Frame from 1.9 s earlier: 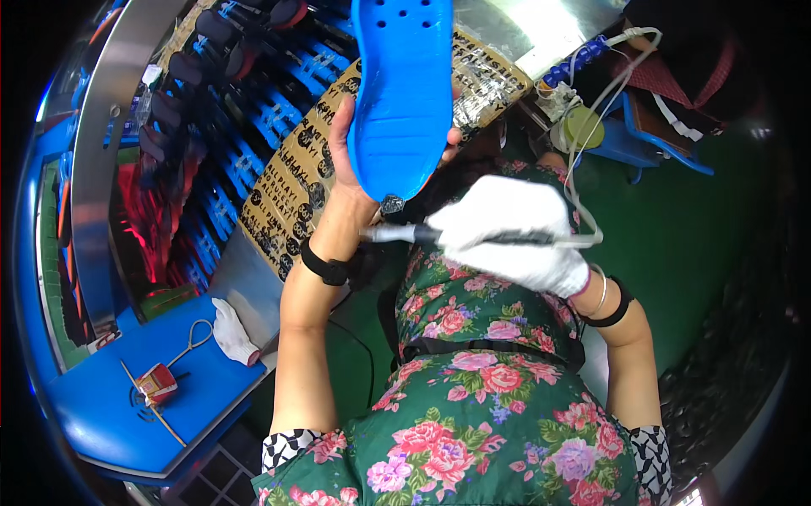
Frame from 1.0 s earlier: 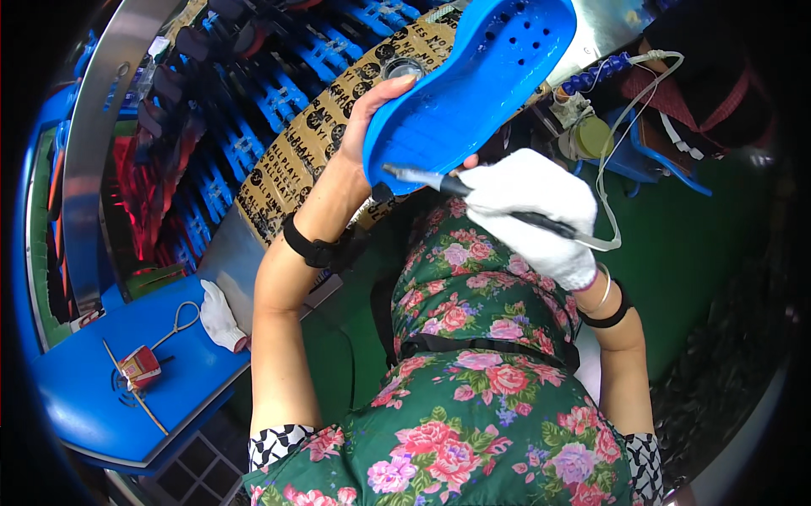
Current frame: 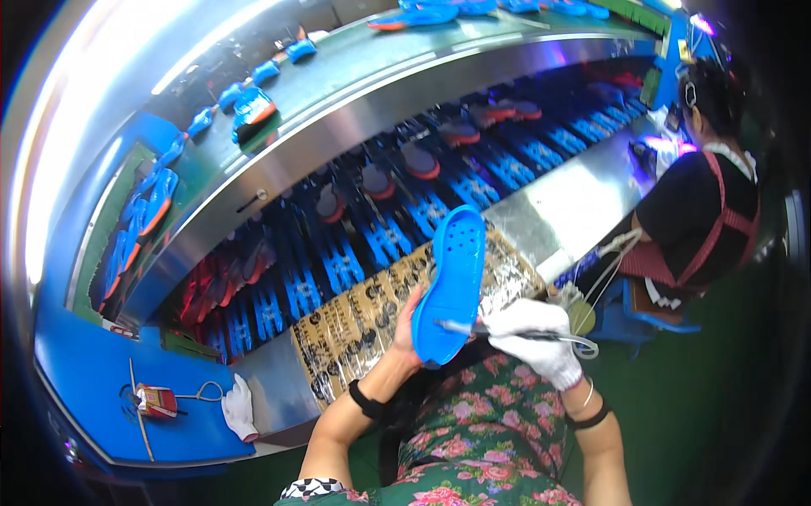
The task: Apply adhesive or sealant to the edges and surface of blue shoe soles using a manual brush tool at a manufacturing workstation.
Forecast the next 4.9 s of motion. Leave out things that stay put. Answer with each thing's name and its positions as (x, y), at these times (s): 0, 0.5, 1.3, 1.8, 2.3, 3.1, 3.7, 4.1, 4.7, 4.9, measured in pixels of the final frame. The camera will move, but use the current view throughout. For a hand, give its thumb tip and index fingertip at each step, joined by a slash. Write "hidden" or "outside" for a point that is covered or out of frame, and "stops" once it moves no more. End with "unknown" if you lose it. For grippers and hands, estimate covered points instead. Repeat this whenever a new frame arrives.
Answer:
glue brush with feed tube: (492, 331) (516, 292) (489, 304) (497, 291) (495, 286) (494, 295) (487, 289) (487, 297) (461, 317) (458, 311)
blue shoe sole: (450, 286) (316, 64) (314, 63) (301, 79) stops
blue shoe sole: hidden hidden hidden (446, 12) (396, 17) (395, 77) (452, 325) (456, 313) (453, 325) (447, 323)
left hand: (416, 284)/(468, 284) (259, 85)/(333, 51) (342, 70)/(275, 34) (455, 25)/(451, 11) (430, 30)/(420, 5) (371, 106)/(371, 77) (414, 322)/(462, 308) (403, 302)/(448, 279) (407, 317)/(449, 295) (402, 313)/(446, 297)
right hand: (500, 340)/(497, 328) (522, 297)/(521, 284) (494, 306)/(493, 294) (500, 296)/(499, 287) (495, 289)/(497, 278) (494, 294)/(492, 284) (490, 302)/(488, 280) (485, 309)/(485, 288) (467, 336)/(464, 321) (459, 340)/(452, 324)

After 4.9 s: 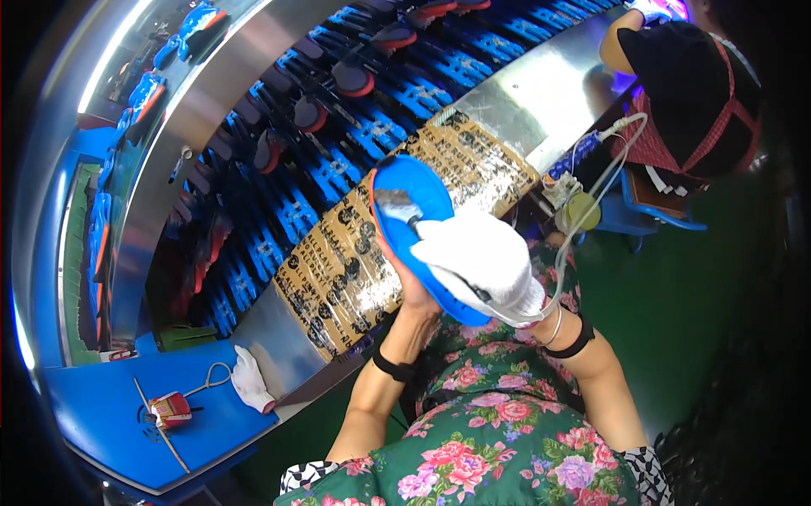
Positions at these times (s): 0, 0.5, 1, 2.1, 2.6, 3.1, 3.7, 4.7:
glue brush with feed tube: (431, 231) (441, 256) (440, 269) (445, 290) (433, 290) (460, 256) (460, 235) (472, 215)
blue shoe sole: (428, 240) (409, 234) (401, 226) (375, 210) (400, 213) (402, 207) (417, 252) (439, 231)
left hand: (374, 241)/(422, 211) (361, 242)/(406, 212) (344, 229)/(429, 220) (319, 215)/(386, 180) (342, 186)/(425, 188) (373, 196)/(418, 187) (377, 265)/(429, 240) (398, 248)/(461, 216)
right hand: (439, 265)/(426, 249) (451, 275)/(444, 256) (441, 291)/(430, 279) (450, 300)/(447, 289) (445, 310)/(433, 303) (472, 259)/(465, 245) (468, 237)/(461, 223) (479, 236)/(478, 213)

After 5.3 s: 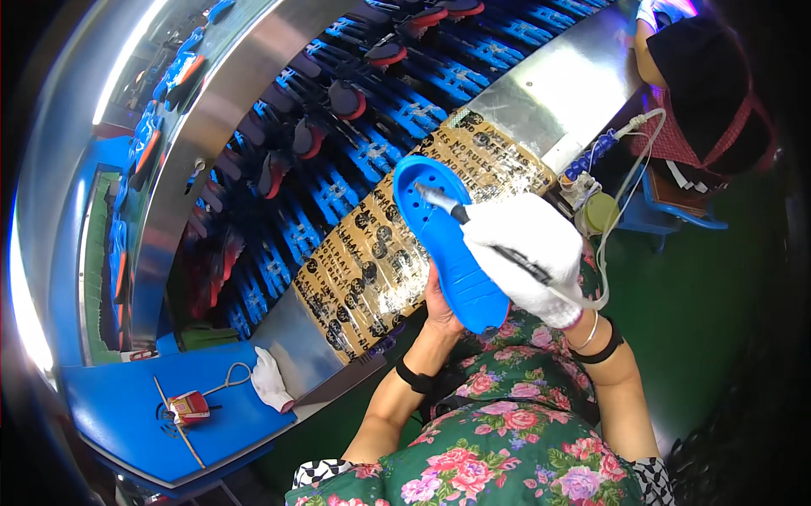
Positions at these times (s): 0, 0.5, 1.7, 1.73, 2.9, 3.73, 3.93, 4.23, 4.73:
glue brush with feed tube: (471, 221) (459, 255) (480, 271) (474, 278) (466, 300) (556, 209) (531, 210) (503, 214) (497, 211)
blue shoe sole: (450, 245) (433, 218) (428, 196) (429, 195) (459, 179) (348, 169) (207, 92) (215, 37) (203, 40)
left hand: (416, 260)/(462, 233) (402, 238)/(460, 206) (385, 212)/(457, 185) (386, 212)/(457, 185) (401, 189)/(466, 179) (282, 233)/(388, 164) (144, 176)/(243, 48) (188, 57)/(215, 38) (214, 18)/(243, 10)
right hand: (483, 251)/(478, 232) (476, 283)/(470, 265) (485, 295)/(481, 284) (482, 303)/(478, 292) (476, 312)/(472, 302) (560, 223)/(561, 213) (539, 218)/(538, 202) (494, 226)/(489, 209) (500, 214)/(494, 201)

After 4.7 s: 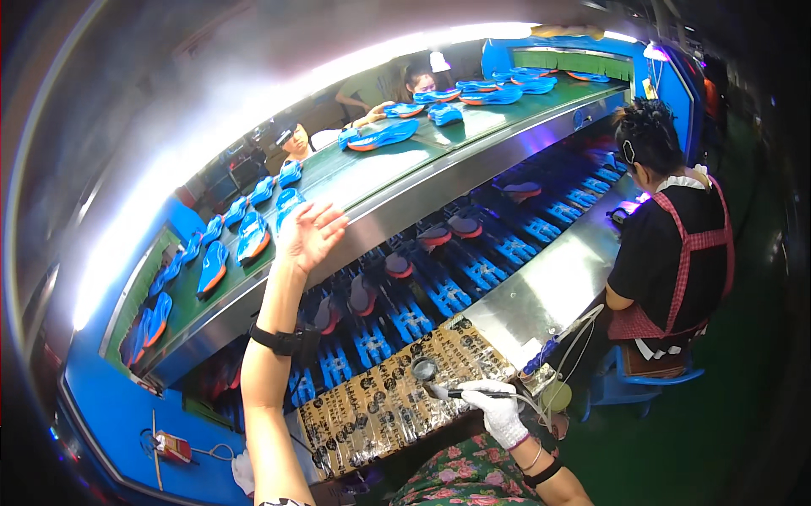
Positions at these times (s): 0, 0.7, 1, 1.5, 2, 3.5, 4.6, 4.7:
glue brush with feed tube: (464, 393) (471, 373) (471, 372) (465, 384) (483, 370) (451, 383) (447, 421) (455, 420)
blue shoe sole: (383, 134) (379, 135) (377, 131) (348, 179) (362, 364) (430, 397) (417, 371) (416, 375)
left hand: (304, 201)/(323, 200) (409, 148)/(394, 125) (393, 138)/(378, 135) (308, 195)/(324, 185) (360, 384)/(370, 371) (392, 389)/(438, 382) (374, 372)/(436, 365) (372, 372)/(433, 364)
right hand: (465, 395)/(463, 386) (473, 376)/(474, 369) (472, 376)/(472, 368) (467, 385)/(465, 379) (489, 371)/(484, 364) (453, 408)/(446, 396) (455, 434)/(455, 425) (459, 431)/(460, 424)

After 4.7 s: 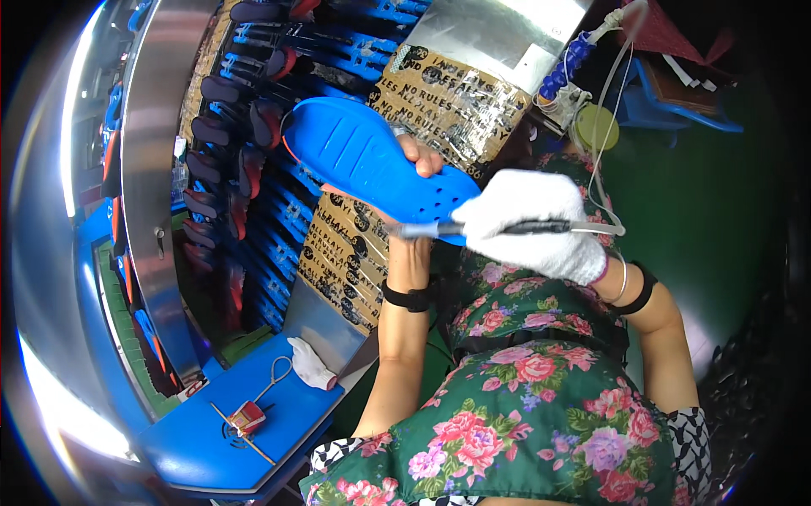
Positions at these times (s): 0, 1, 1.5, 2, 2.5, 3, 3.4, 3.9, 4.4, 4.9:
glue brush with feed tube: (464, 229) (464, 261) (476, 199) (475, 185) (433, 176) (436, 200) (447, 184) (449, 235) (457, 235) (463, 253)
blue shoe sole: (376, 167) (409, 161) (394, 149) (429, 200) (431, 191) (434, 198) (410, 179) (381, 162) (381, 151) (402, 145)
left hand: (319, 198)/(390, 140) (334, 151)/(428, 122) (367, 153)/(402, 131) (396, 219)/(441, 185) (389, 208)/(450, 160) (403, 214)/(449, 175) (387, 198)/(438, 151) (357, 191)/(418, 128) (344, 174)/(422, 124) (360, 173)/(446, 132)
right hand: (478, 245)/(474, 236) (484, 270)/(470, 265) (486, 204)/(476, 192) (484, 184)/(474, 170) (455, 197)/(438, 175) (455, 228)/(440, 213) (463, 216)/(457, 200) (469, 241)/(457, 227) (473, 253)/(461, 245) (480, 266)/(467, 255)

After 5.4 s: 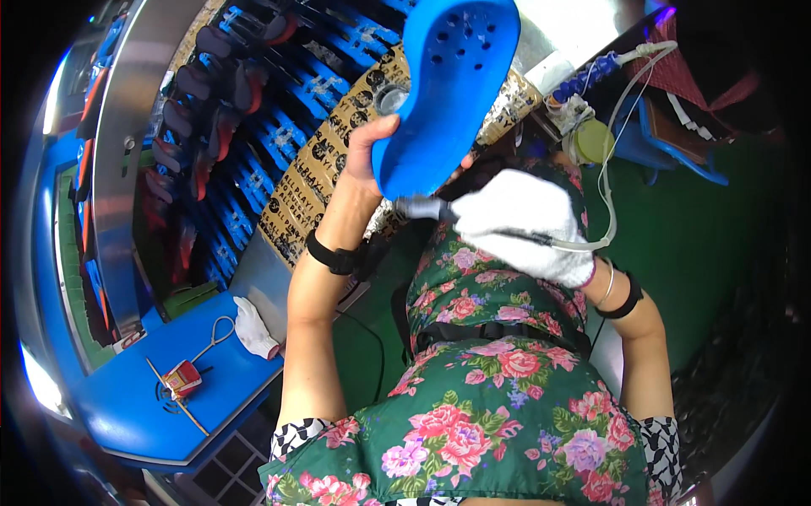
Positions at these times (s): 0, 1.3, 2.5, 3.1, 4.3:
glue brush with feed tube: (460, 216) (485, 123) (479, 135) (473, 130) (437, 161)
right hand: (477, 236)/(472, 224) (491, 122)/(485, 110) (494, 128)/(488, 118) (480, 126)/(477, 116) (445, 179)/(437, 144)

